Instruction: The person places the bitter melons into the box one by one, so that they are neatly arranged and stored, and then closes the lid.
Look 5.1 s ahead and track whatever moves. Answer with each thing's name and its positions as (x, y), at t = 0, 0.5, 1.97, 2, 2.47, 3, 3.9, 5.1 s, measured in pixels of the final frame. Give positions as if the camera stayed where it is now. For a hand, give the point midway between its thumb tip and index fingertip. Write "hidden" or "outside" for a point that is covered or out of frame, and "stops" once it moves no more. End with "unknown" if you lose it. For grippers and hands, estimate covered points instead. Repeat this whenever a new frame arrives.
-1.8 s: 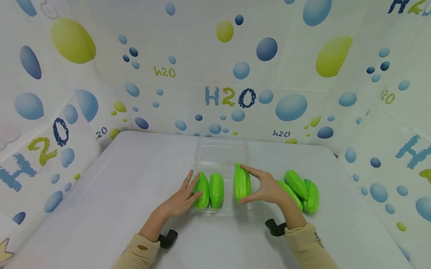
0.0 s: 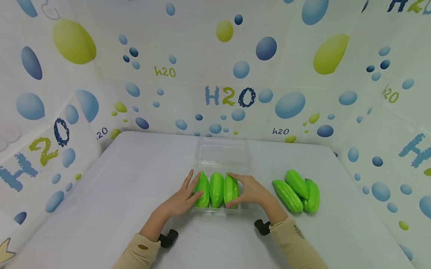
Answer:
right hand: (222, 189) (222, 191) (230, 180) (231, 179) (240, 176) (253, 176) (268, 179) (278, 190)

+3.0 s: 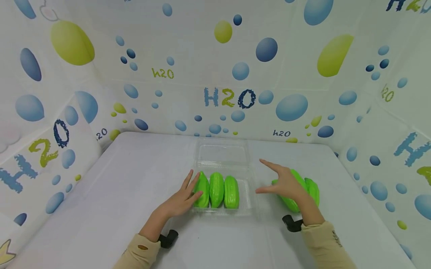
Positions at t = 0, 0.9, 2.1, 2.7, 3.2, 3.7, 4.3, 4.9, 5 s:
green bitter melon: (288, 197) (288, 197) (288, 197) (288, 197) (288, 197) (287, 196) (284, 192) (282, 186) (282, 186)
right hand: (252, 175) (267, 178) (278, 189) (280, 196) (280, 198) (279, 198) (276, 193) (276, 186) (276, 185)

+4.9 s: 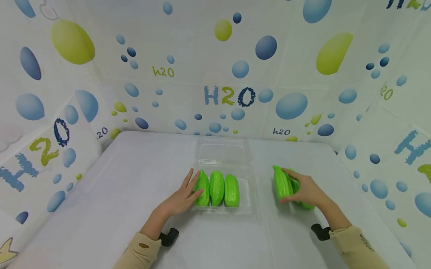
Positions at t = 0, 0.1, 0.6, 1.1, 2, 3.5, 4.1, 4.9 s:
green bitter melon: (283, 185) (283, 184) (278, 179) (273, 177) (259, 177) (247, 187) stops
right hand: (276, 185) (276, 183) (273, 180) (267, 178) (253, 179) (239, 187) unknown

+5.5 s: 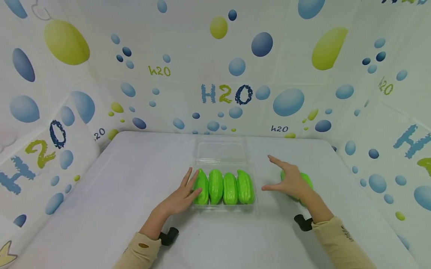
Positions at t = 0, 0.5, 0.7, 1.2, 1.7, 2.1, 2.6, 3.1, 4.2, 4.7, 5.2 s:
green bitter melon: (288, 180) (288, 180) (288, 180) (288, 180) (288, 180) (288, 180) (290, 182) (290, 181) (287, 174) (284, 169) (278, 167)
right hand: (260, 173) (270, 171) (274, 171) (278, 172) (280, 176) (281, 179) (281, 180) (283, 181) (281, 176) (279, 172) (273, 169)

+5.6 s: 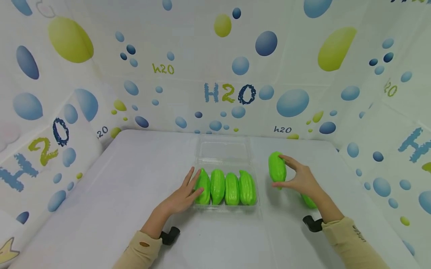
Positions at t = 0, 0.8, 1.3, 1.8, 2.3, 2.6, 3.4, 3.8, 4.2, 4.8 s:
green bitter melon: (277, 169) (264, 168) (255, 167) (241, 170) (228, 174) (222, 177) (212, 183) stops

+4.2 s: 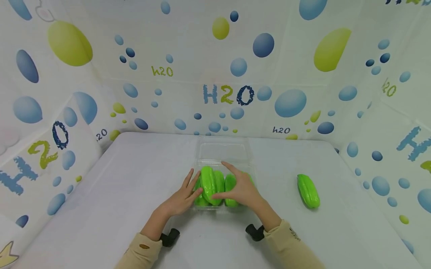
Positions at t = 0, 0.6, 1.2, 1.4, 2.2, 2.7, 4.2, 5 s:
right hand: (212, 178) (230, 172) unknown

